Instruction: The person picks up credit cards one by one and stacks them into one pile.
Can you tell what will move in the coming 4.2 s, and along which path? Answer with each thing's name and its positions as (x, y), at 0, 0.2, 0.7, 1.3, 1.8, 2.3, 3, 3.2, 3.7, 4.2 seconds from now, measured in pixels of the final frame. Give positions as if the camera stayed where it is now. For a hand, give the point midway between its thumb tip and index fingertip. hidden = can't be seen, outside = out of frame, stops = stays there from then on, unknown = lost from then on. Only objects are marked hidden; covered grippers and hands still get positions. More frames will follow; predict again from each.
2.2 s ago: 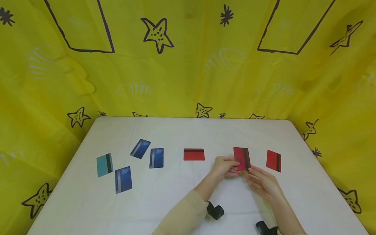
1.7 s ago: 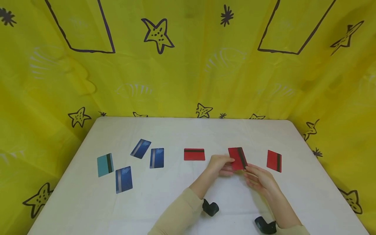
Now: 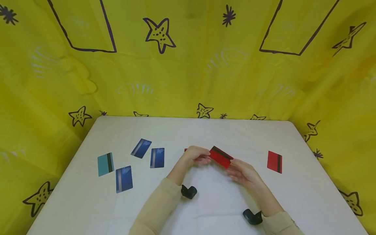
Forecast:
red credit card: (221, 157) (218, 154) (207, 151) (198, 153) (195, 154) stops
left hand: (213, 154) (210, 152) (200, 152) (190, 154) stops
right hand: (233, 161) (230, 158) (219, 155) (210, 155) (207, 155) stops

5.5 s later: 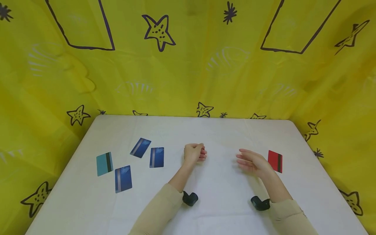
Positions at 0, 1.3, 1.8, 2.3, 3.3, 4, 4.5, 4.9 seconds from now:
red credit card: (275, 161) (275, 161) (275, 161) (271, 159) (267, 161) (266, 164) stops
left hand: (207, 147) (258, 154) (266, 156) (264, 156) (259, 154) (258, 156) (259, 158) (260, 161)
right hand: (243, 151) (291, 158) unknown

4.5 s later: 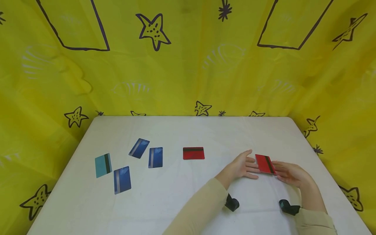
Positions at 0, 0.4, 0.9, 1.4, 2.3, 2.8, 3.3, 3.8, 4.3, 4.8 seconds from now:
red credit card: (265, 164) (264, 164) (257, 161) (251, 160) (239, 165) (232, 171) (230, 171) (225, 159) (216, 149) (210, 149)
left hand: (258, 156) (259, 159) (257, 160) (249, 160) (235, 157) (228, 162) (226, 163) (219, 155) (210, 148) (204, 149)

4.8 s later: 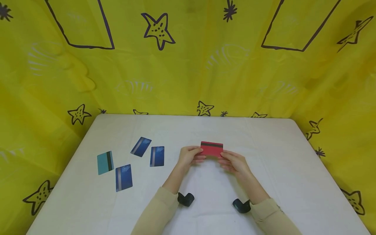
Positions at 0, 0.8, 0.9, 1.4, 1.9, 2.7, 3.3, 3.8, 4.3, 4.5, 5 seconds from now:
red credit card: (211, 149) (198, 151) (197, 151) (195, 153) stops
left hand: (205, 149) (191, 152) (191, 152) (189, 152) (189, 152) (189, 152) (189, 152) (189, 152) (189, 152) (188, 151) (179, 148)
right hand: (223, 152) (210, 154) (209, 154) (207, 154) (207, 154) (207, 153) (207, 153) (207, 153) (207, 153) (208, 153) (206, 149)

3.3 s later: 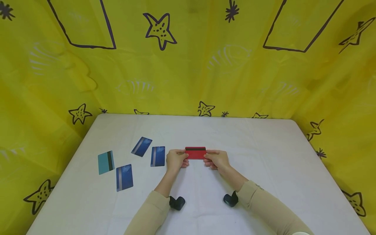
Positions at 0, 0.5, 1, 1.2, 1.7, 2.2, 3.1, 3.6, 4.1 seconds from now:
left hand: (190, 152) (190, 152) (189, 152) (189, 152) (180, 148) (163, 149) (147, 153) stops
right hand: (208, 153) (208, 154) (208, 154) (208, 154) (207, 149) (196, 150) (176, 154) (172, 152) (173, 152)

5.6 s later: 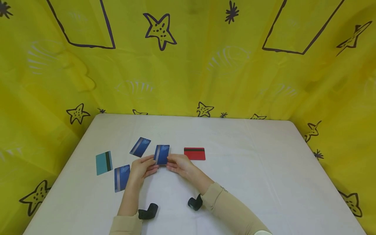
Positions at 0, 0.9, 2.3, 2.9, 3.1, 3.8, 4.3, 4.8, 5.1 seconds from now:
blue credit card: (162, 155) (174, 161) (187, 153) (195, 152) stops
left hand: (157, 159) (167, 163) (181, 155) (189, 154) stops
right hand: (169, 157) (184, 153) (199, 153) (206, 154) stops

